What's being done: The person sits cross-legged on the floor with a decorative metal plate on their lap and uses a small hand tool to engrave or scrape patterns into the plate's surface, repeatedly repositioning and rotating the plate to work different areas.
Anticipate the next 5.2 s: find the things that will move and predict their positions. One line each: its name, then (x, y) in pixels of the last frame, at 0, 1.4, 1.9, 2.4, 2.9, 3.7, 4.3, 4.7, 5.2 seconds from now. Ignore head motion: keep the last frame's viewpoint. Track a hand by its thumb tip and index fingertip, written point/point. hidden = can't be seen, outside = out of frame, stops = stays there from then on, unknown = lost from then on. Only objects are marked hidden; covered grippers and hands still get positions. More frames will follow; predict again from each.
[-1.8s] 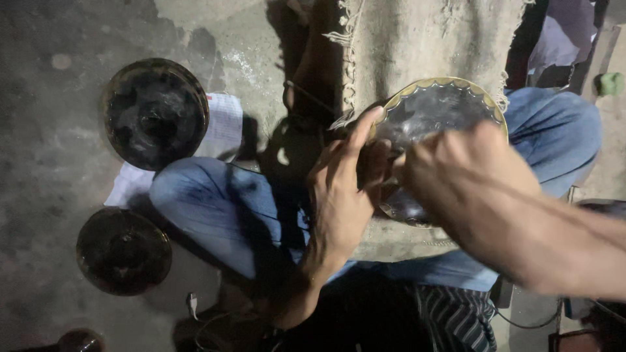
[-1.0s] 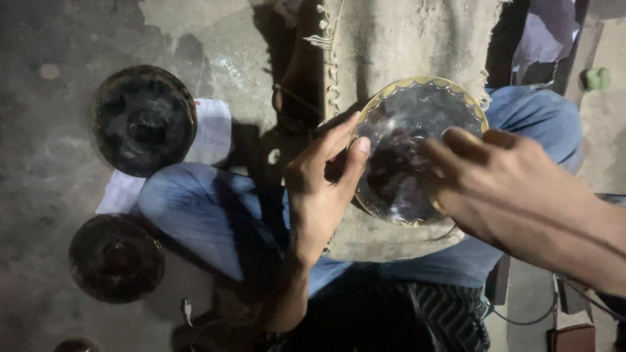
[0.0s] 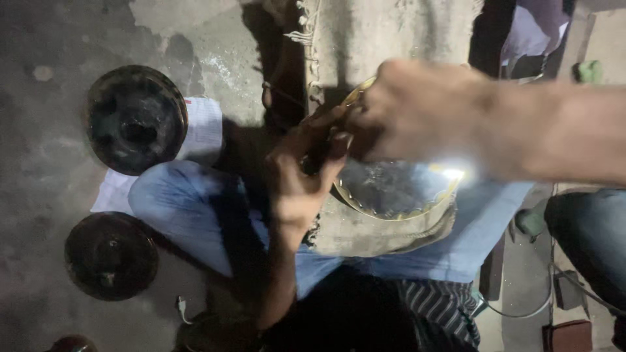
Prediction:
black metal plate with gold rim: (396, 156) (116, 106) (135, 108) stops
black metal plate with gold rim: (111, 256) (111, 256) (111, 256) (121, 253) (74, 256) (418, 152) (409, 149) stops
metal divider compass: (350, 125) (470, 59) (471, 55) (470, 59) (478, 59) (551, 151) (445, 164) (453, 158) (438, 160)
left hand: (344, 140)/(335, 113) (66, 132)/(44, 137) (101, 130)/(77, 125) (98, 230)/(84, 219) (18, 261)/outside (382, 76)/(387, 68) (402, 155)/(364, 88) (395, 148)/(366, 86) (410, 164)/(361, 82)
right hand: (432, 123)/(415, 114) (463, 54)/(472, 55) (466, 54)/(473, 56) (465, 59)/(473, 61) (472, 61)/(481, 63) (523, 154)/(551, 134) (449, 176)/(459, 148) (461, 169)/(477, 141) (440, 176)/(449, 144)

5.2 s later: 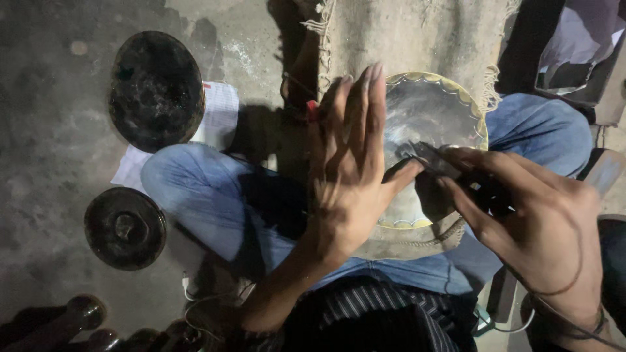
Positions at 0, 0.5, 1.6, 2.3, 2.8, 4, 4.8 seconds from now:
black metal plate with gold rim: (415, 151) (413, 150) (402, 146) (405, 149) (406, 152) (409, 154) (291, 98)
metal divider compass: (450, 168) (447, 166) (436, 133) (372, 149) (409, 159) (414, 129) (510, 47)
left hand: (421, 169)/(371, 77) (420, 166)/(361, 81) (348, 127)/(337, 115) (345, 137)/(339, 122) (343, 125)/(342, 128) (352, 141)/(342, 114) (209, 102)/(204, 96)
right hand: (450, 186)/(464, 152) (453, 190)/(454, 158) (484, 134)/(502, 131) (389, 178)/(384, 165) (462, 187)/(442, 181) (429, 169)/(418, 159) (506, 33)/(511, 41)

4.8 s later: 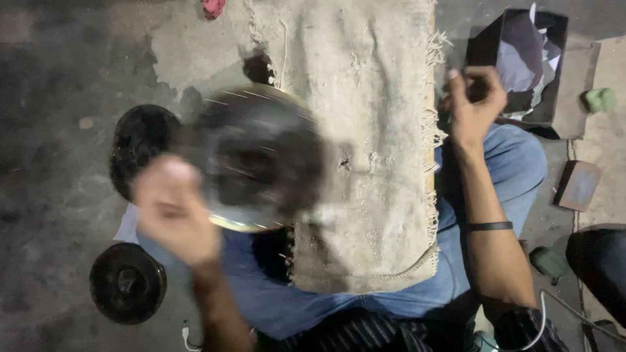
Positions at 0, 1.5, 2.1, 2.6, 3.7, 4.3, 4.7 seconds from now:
black metal plate with gold rim: (250, 159) (147, 157) stops
black metal plate with gold rim: (127, 283) (125, 285) (112, 297) outside (341, 296) (242, 314) (297, 299)
metal divider compass: (460, 83) (469, 76) (462, 183) (396, 267) (454, 256) (391, 266) (390, 308)
frayed beige cloth: (360, 145) (360, 145) (360, 145) (360, 145) (360, 145) (360, 145) (375, 160)
left hand: (181, 170)/(178, 164) (115, 274)/(88, 290) (62, 310)/(58, 315) outside (282, 260)/(270, 237) (178, 311)/(158, 294) (233, 287)/(223, 268)
right hand: (453, 72)/(460, 78) (464, 73)/(470, 80) (453, 180)/(464, 181) (386, 274)/(398, 254) (422, 262)/(445, 238) (421, 278)/(401, 255) (416, 318)/(396, 298)

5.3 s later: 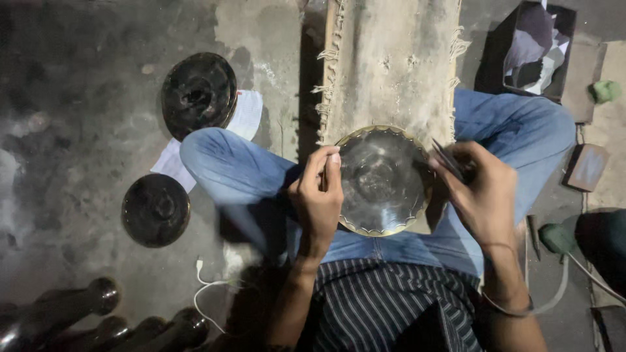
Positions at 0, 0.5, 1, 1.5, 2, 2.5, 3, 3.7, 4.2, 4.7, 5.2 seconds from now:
black metal plate with gold rim: (379, 180) (381, 166) (381, 164) (382, 164) (381, 164) (382, 163) (383, 164) (383, 164) (381, 163) (381, 168) (378, 170)
metal divider compass: (449, 162) (438, 129) (452, 155) (448, 176) (463, 206) (431, 174) (407, 178) (399, 174) (396, 172) (382, 152) (392, 153)
left hand: (335, 153)/(333, 148) (339, 141)/(342, 130) (339, 143)/(341, 131) (378, 160)/(352, 125) (363, 156)/(354, 134) (391, 173)/(351, 128) (391, 173)/(336, 126) (389, 180)/(344, 128) (393, 176)/(345, 127) (340, 161)/(329, 128) (336, 164)/(337, 132)
right hand: (434, 164)/(447, 154) (427, 139)/(434, 127) (447, 160)/(457, 142) (448, 180)/(457, 164) (440, 214)/(467, 189) (433, 179)/(444, 157) (404, 188)/(408, 170) (396, 189)/(406, 172) (395, 191)/(402, 172) (406, 144)/(430, 142) (392, 179)/(415, 155)

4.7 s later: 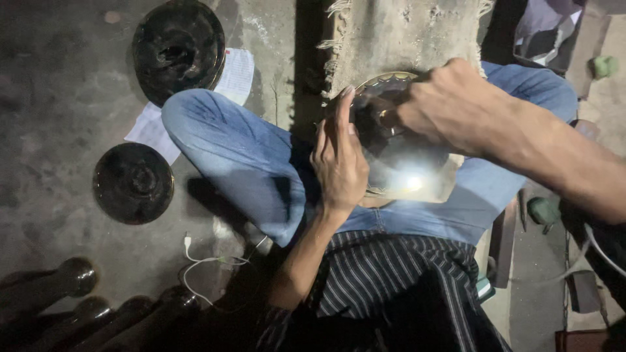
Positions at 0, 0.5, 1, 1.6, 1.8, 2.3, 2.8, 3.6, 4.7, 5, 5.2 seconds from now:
black metal plate with gold rim: (398, 135) (395, 137) (392, 137) (388, 137) (389, 136) (391, 135) (394, 137) (319, 93) (183, 45) stops
black metal plate with gold rim: (133, 183) (133, 183) (133, 183) (133, 183) (133, 183) (133, 183) (133, 183) (133, 183) (142, 177) (138, 181) (117, 177)
metal divider compass: (392, 119) (404, 120) (388, 121) (397, 136) (398, 124) (411, 142) (362, 107) (514, 77) (495, 83) (494, 83) (501, 82)
left hand: (350, 128)/(344, 89) (347, 131)/(353, 94) (352, 139)/(348, 96) (345, 133)/(340, 94) (344, 129)/(344, 94) (347, 128)/(356, 100) (349, 136)/(348, 106) (261, 82)/(251, 77) (135, 129)/(116, 123) (95, 154)/(86, 155) (60, 169)/(59, 179)
right hand: (418, 111)/(444, 110) (402, 148)/(427, 124) (399, 128)/(409, 111) (397, 174)/(397, 158) (408, 162)/(411, 150) (410, 160)/(422, 145) (410, 113)/(406, 109) (510, 81)/(514, 88) (493, 83)/(500, 87) (492, 86)/(497, 90) (497, 85)/(501, 92)

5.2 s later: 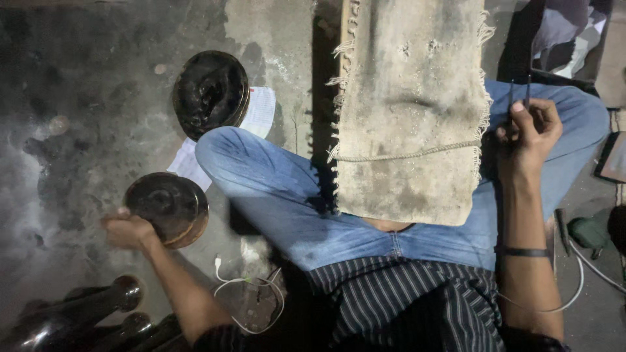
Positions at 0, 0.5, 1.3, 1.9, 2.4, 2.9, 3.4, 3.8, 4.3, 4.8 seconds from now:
black metal plate with gold rim: (161, 206) (108, 181) (418, 152) (421, 153) (416, 168) stops
metal divider compass: (519, 101) (452, 139) (532, 126) (477, 156) (446, 183) (439, 179) (438, 179) (434, 174) (412, 152) (427, 152)
left hand: (116, 202)/(115, 211) (38, 195)/(41, 189) (389, 106)/(383, 95) (397, 139)/(387, 106) (418, 180)/(375, 121) (425, 181)/(367, 121) (425, 182)/(370, 122) (423, 182)/(371, 121) (376, 179)/(367, 121) (371, 175)/(365, 121)
right hand: (515, 105)/(521, 110) (442, 146)/(455, 128) (513, 133)/(533, 114) (487, 161)/(484, 152) (443, 193)/(454, 169) (435, 191)/(445, 172) (436, 189)/(444, 172) (430, 188)/(439, 174) (447, 146)/(452, 141) (432, 174)/(452, 155)

